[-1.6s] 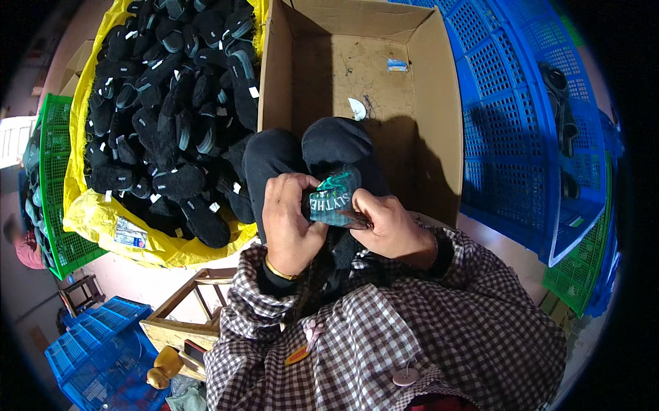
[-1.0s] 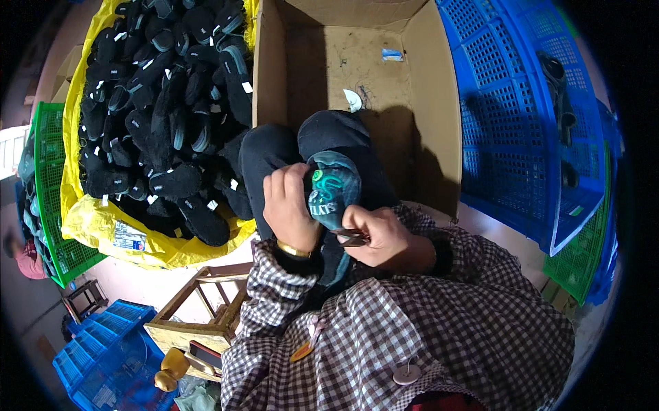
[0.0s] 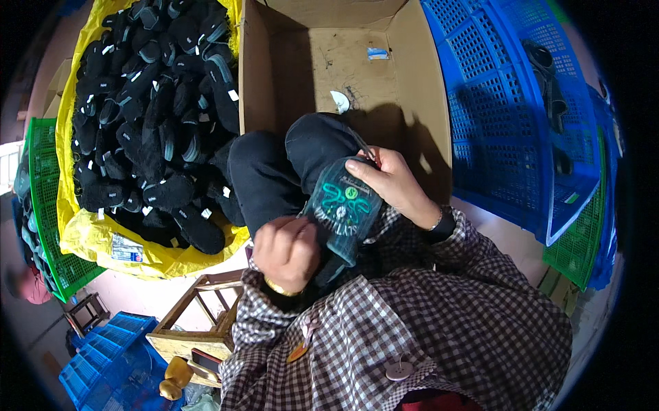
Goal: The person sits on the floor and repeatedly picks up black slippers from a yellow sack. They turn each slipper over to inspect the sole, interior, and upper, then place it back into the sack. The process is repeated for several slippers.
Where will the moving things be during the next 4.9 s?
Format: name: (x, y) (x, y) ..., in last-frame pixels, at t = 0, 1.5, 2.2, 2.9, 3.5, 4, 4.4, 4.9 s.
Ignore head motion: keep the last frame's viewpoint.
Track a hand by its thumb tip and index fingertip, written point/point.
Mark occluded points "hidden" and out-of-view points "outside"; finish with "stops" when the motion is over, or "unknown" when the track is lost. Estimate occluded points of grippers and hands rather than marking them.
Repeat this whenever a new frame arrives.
green striped Slytherin slipper: (342, 216) (339, 204) (329, 208) (332, 212) (337, 210) (335, 213) (337, 201) (355, 197)
small red-handled thread snips: (364, 150) (361, 144) (356, 153) (356, 148) (361, 147) (356, 150) (361, 148) (385, 139)
left hand: (315, 232)/(308, 226) (360, 211)/(363, 180) (353, 213)/(356, 187) (352, 220)/(356, 194) (352, 225)/(362, 196) (355, 218)/(359, 190) (370, 189)/(375, 185) (330, 242)/(321, 226)
right hand: (347, 163)/(358, 174) (360, 151)/(359, 159) (350, 163)/(351, 162) (353, 162)/(354, 164) (359, 158)/(357, 166) (351, 165)/(351, 165) (355, 157)/(357, 160) (369, 154)/(376, 162)

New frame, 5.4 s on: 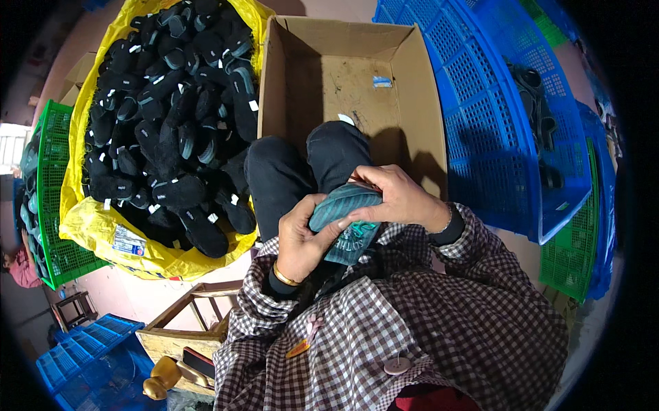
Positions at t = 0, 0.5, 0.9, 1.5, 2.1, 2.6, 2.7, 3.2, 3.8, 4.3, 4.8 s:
green striped Slytherin slipper: (347, 219) (333, 218) (338, 195) (343, 189) (343, 189) (358, 188) (363, 188) (345, 180) (356, 189) (355, 193) (344, 186)
small red-handled thread snips: (374, 158) (358, 175) (368, 149) (298, 254) (193, 350) (216, 353) stops
left hand: (346, 221)/(335, 202) (326, 198)/(320, 193) (321, 238)/(327, 217) (270, 253)/(287, 247) (214, 348)/(197, 351) (352, 224)/(327, 205) (356, 215)/(337, 213) (338, 217)/(326, 215) (342, 223)/(332, 221) (337, 224)/(327, 220) (332, 220)/(324, 215)
right hand: (348, 218)/(355, 188) (342, 209)/(343, 184) (362, 158)/(365, 151) (322, 267)/(309, 246) (346, 252)/(346, 241) (362, 234)/(351, 204) (366, 225)/(360, 201) (338, 210)/(341, 207) (350, 222)/(359, 223) (330, 232)/(330, 210) (344, 230)/(342, 222)

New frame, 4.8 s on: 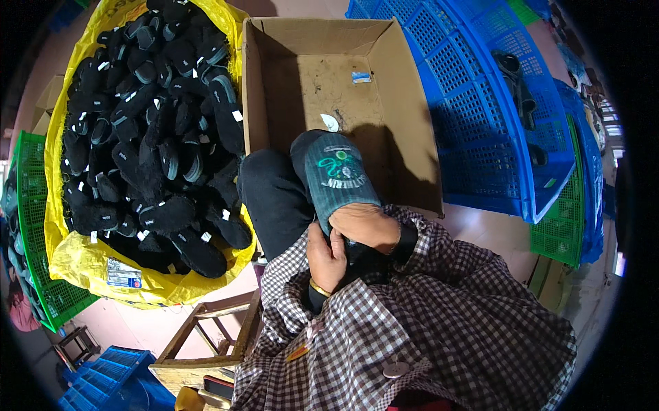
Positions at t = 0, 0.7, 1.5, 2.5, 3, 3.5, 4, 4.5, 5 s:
green striped Slytherin slipper: (342, 193) (350, 188) (312, 246) (284, 198) (319, 117) (299, 124) (301, 122) (311, 105) (287, 134)
left hand: (334, 229)/(324, 224) (333, 231)/(324, 216) (269, 251)/(262, 182) (190, 165)/(232, 126) (325, 174)/(292, 136) (281, 164)/(288, 141) (276, 157)/(285, 160) (274, 193)/(262, 173) (282, 168)/(286, 147)
right hand: (344, 235)/(340, 227) (331, 208)/(325, 197) (307, 262)/(294, 239) (357, 187)/(348, 166) (344, 147)/(321, 141) (328, 174)/(319, 155) (319, 181)/(322, 142) (340, 176)/(356, 122) (324, 198)/(340, 137)

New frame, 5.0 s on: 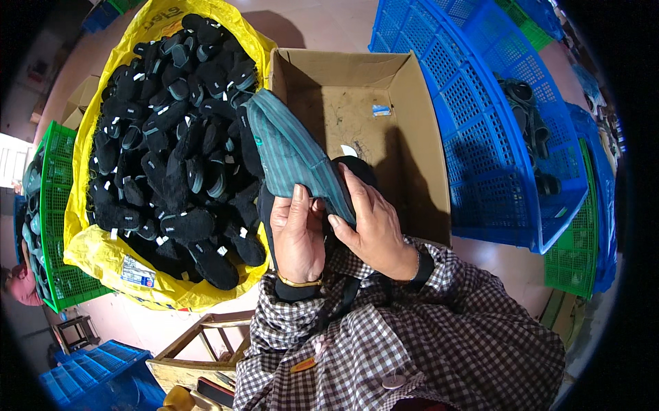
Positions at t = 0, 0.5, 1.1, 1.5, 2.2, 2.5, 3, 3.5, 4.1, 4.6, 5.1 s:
green striped Slytherin slipper: (301, 159) (301, 162) (306, 170) (309, 169) (295, 177) (330, 167) (339, 167) (346, 159) (356, 156) (313, 154) (320, 158)
left hand: (294, 188)/(300, 171) (287, 192)/(301, 171) (290, 201)/(302, 176) (293, 203)/(305, 180) (301, 198)/(304, 188) (319, 207)/(316, 183) (351, 215)/(310, 176) (355, 223)/(312, 180) (357, 223)/(317, 182) (300, 198)/(309, 174) (307, 198)/(318, 178)
right hand: (331, 219)/(347, 165) (331, 208)/(337, 158) (338, 208)/(335, 190) (334, 199)/(343, 178) (350, 203)/(354, 169) (356, 194)/(334, 184) (363, 187)/(342, 185) (362, 177)/(344, 176) (371, 177)/(346, 172) (358, 193)/(350, 166) (368, 175)/(361, 155)

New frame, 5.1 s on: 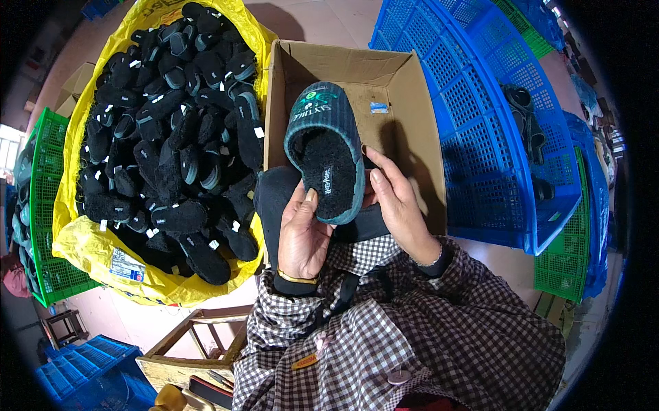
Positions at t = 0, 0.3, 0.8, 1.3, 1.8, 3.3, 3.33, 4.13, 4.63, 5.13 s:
green striped Slytherin slipper: (324, 151) (324, 152) (320, 149) (332, 165) (367, 195) (361, 181) (361, 181) (353, 163) (340, 169) (416, 137)
left hand: (309, 191)/(320, 171) (311, 191)/(322, 172) (305, 192)/(317, 173) (304, 196)/(314, 181) (331, 213)/(324, 188) (322, 209)/(290, 169) (324, 210)/(289, 169) (329, 199)/(323, 185) (331, 203)/(339, 211) (311, 202)/(316, 207)
right hand: (373, 170)/(365, 150) (366, 177)/(367, 146) (345, 210)/(354, 163) (408, 147)/(397, 133) (403, 129)/(388, 142) (432, 147)/(416, 146) (432, 147)/(416, 147) (423, 156)/(399, 158) (405, 169)/(384, 169) (467, 151)/(448, 143)

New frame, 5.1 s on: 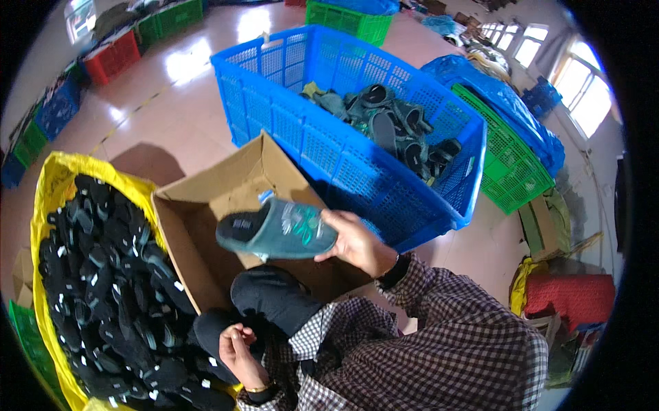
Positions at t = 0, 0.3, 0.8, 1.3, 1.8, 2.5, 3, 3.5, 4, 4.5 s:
green striped Slytherin slipper: (278, 231) (341, 62) hidden hidden hidden hidden hidden hidden hidden hidden
small red-handled thread snips: outside outside outside outside (230, 381) (289, 335) (258, 377) (310, 305) (312, 308) (314, 311)
black fuzzy inside-out slipper: (201, 397) (201, 397) (201, 397) (201, 397) (201, 397) (200, 384) (210, 385) (271, 358) (309, 351) (305, 351)
left hand: (234, 330)/(240, 331) (228, 333)/(235, 332) outside outside (241, 381)/(241, 380) (213, 383)/(210, 391) (207, 396)/(200, 385) (244, 388)/(229, 386) (297, 357)/(290, 353) (288, 341)/(284, 336)
right hand: (329, 209)/(310, 212) (355, 106)/(331, 102) (227, 305)/(226, 312) (233, 301)/(231, 306) (259, 379)/(233, 367) (296, 340)/(296, 353) (257, 365)/(224, 359) (314, 335)/(292, 319) (327, 345)/(308, 332) (319, 318)/(320, 304)

